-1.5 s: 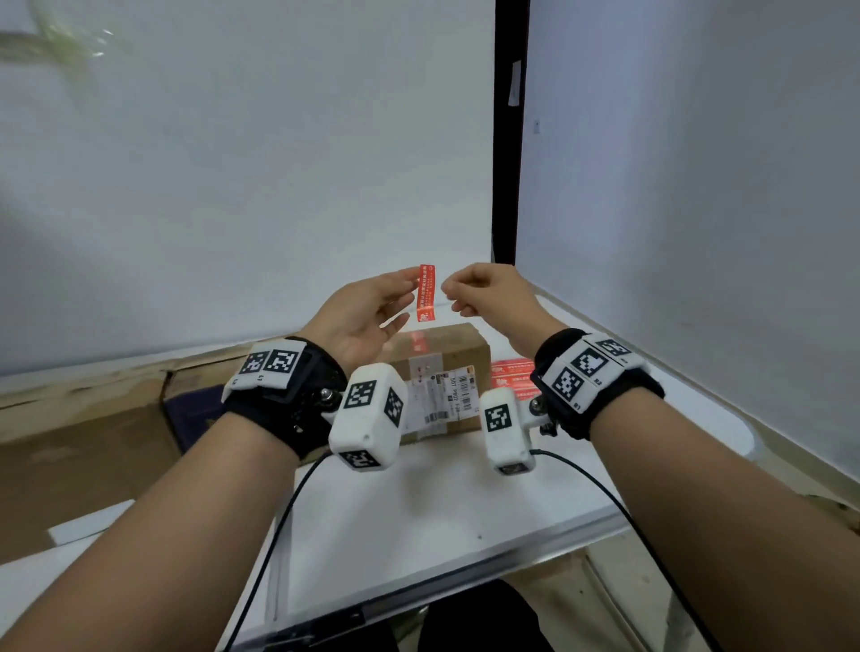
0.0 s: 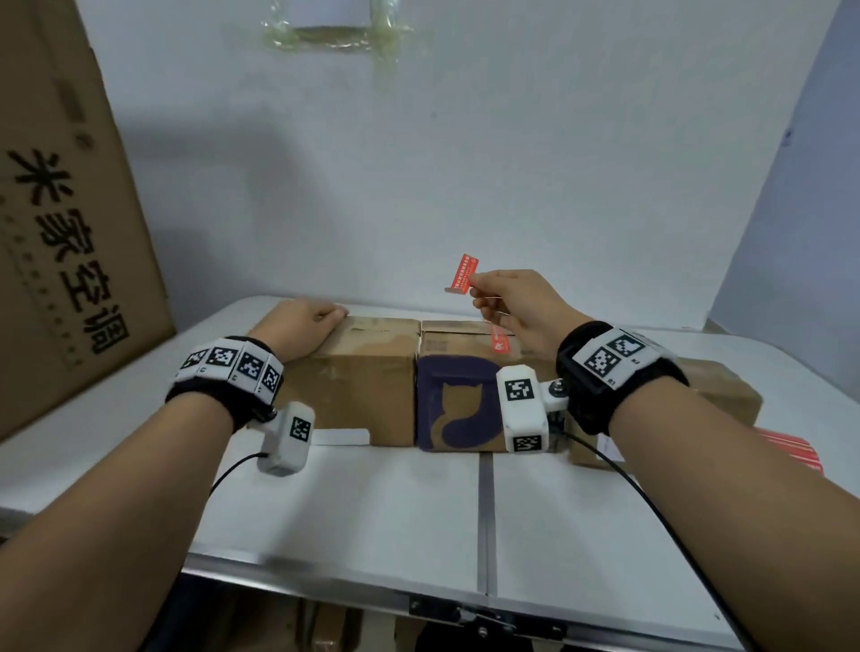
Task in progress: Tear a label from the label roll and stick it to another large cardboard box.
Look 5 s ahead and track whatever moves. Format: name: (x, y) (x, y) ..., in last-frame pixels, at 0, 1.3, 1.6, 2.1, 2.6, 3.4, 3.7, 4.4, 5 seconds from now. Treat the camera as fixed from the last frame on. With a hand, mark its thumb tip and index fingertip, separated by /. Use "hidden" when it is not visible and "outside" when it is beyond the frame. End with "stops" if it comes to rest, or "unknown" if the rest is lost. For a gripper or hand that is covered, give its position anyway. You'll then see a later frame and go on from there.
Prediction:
small red sticker label: (464, 274) (343, 293) (341, 311) (338, 309) (334, 319) (334, 327) (335, 328) (335, 336) (341, 336)
left hand: (340, 312)/(342, 315) (311, 337)/(327, 312) (309, 334)/(321, 306) (334, 333)/(331, 324) (321, 338)/(325, 332) (327, 348)/(335, 340) (314, 349)/(332, 346) (306, 344)/(330, 339) (322, 331)/(344, 323)
right hand: (473, 279)/(467, 286) (352, 293)/(349, 300) (350, 310)/(345, 315) (352, 313)/(348, 321) (339, 328)/(342, 329) (345, 330)/(345, 333) (347, 329)/(347, 330) (343, 323)/(369, 314) (362, 318)/(371, 314)

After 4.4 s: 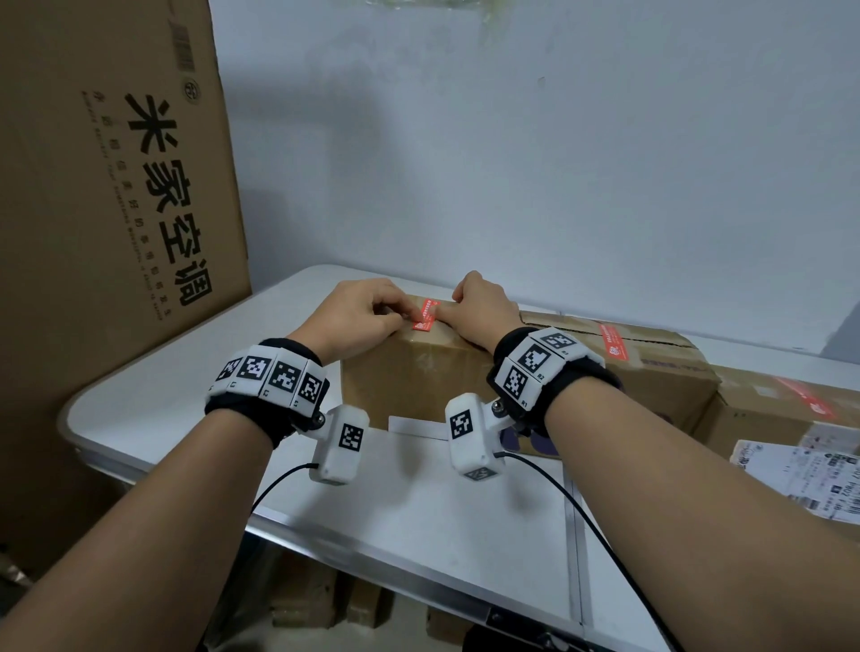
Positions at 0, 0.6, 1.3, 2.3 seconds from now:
left hand: (396, 321)/(422, 319) (412, 309)/(433, 303) (412, 302)/(426, 301) (406, 311)/(421, 310)
right hand: (432, 303)/(457, 295) (451, 300)/(459, 295) (464, 307)/(444, 301) (457, 335)/(420, 332)

